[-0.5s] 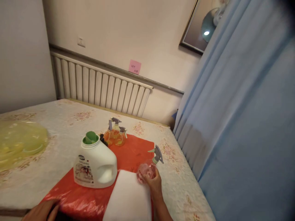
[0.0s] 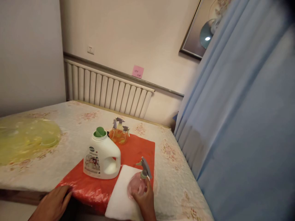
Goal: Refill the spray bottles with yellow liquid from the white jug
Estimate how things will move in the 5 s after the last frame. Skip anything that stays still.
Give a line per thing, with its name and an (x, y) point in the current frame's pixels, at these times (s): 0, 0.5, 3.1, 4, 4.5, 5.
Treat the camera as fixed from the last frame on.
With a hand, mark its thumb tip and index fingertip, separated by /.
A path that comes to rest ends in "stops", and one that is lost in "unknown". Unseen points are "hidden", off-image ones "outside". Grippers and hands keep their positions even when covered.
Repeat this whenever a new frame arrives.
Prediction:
pink spray bottle: (137, 185) hidden (141, 190) (140, 188) stops
grey trigger spray head with tube: (146, 168) hidden (142, 174) (143, 163) (138, 158) (134, 160)

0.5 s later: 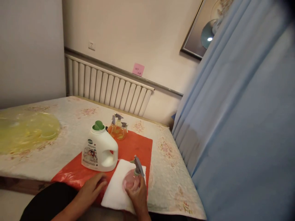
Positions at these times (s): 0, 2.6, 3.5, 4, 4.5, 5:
grey trigger spray head with tube: hidden (138, 167) (139, 157) (134, 151) (130, 153) (110, 152)
left hand: (105, 180)/(106, 179) (138, 177)/(139, 169) (140, 167)/(140, 162) (139, 161)/(137, 156) (136, 160)/(135, 156) (118, 158)/(117, 153)

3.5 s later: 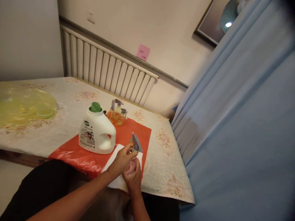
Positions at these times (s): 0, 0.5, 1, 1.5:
grey trigger spray head with tube: (136, 143) (132, 137) (128, 138) (106, 135)
left hand: (136, 153)/(137, 148) (136, 146)/(135, 142) (133, 145)/(132, 142) (114, 142)/(114, 137)

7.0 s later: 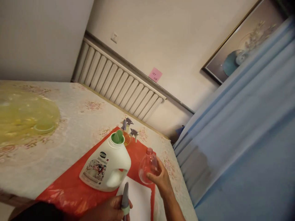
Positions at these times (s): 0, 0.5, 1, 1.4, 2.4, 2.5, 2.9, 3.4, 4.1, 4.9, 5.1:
pink spray bottle: (148, 168) (145, 204) (143, 207) (144, 208) (146, 210) (146, 212) outside outside outside outside outside
grey trigger spray head with tube: (125, 198) (130, 183) (152, 171) (153, 175) (145, 182) (144, 183) (144, 184) (138, 179) (138, 181) (135, 183) (134, 184)
left hand: (126, 214)/(129, 207) (137, 198)/(135, 186) (165, 188)/(157, 174) (160, 190)/(157, 181) (153, 199)/(149, 192) (152, 200)/(148, 193) (152, 200)/(148, 193) (145, 191)/(142, 188) (145, 194)/(142, 191) (143, 197)/(140, 193) (143, 197)/(140, 193)
right hand: (147, 173)/(152, 155) (142, 210)/(150, 189) (140, 218)/(149, 193) (140, 219)/(150, 194) outside/(153, 194) outside/(154, 196) outside/(155, 207) outside/(159, 209) outside/(150, 212) outside outside/(155, 213)

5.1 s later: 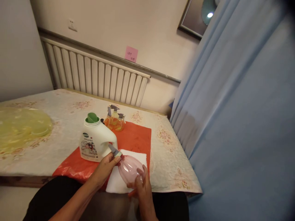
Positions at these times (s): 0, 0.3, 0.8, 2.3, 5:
pink spray bottle: (131, 171) (130, 175) (130, 172) (127, 174) (114, 130)
grey trigger spray head with tube: (114, 150) (114, 151) (113, 151) hidden (117, 120)
right hand: (137, 174)/(143, 166) (139, 174)/(133, 174) (128, 182)/(142, 166) (136, 177)/(136, 171) (111, 135)/(119, 125)

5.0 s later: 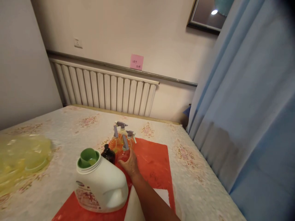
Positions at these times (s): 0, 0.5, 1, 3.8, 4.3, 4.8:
right hand: (120, 161)/(129, 147) (136, 176)/(136, 165) outside (162, 185)/(158, 204) unknown

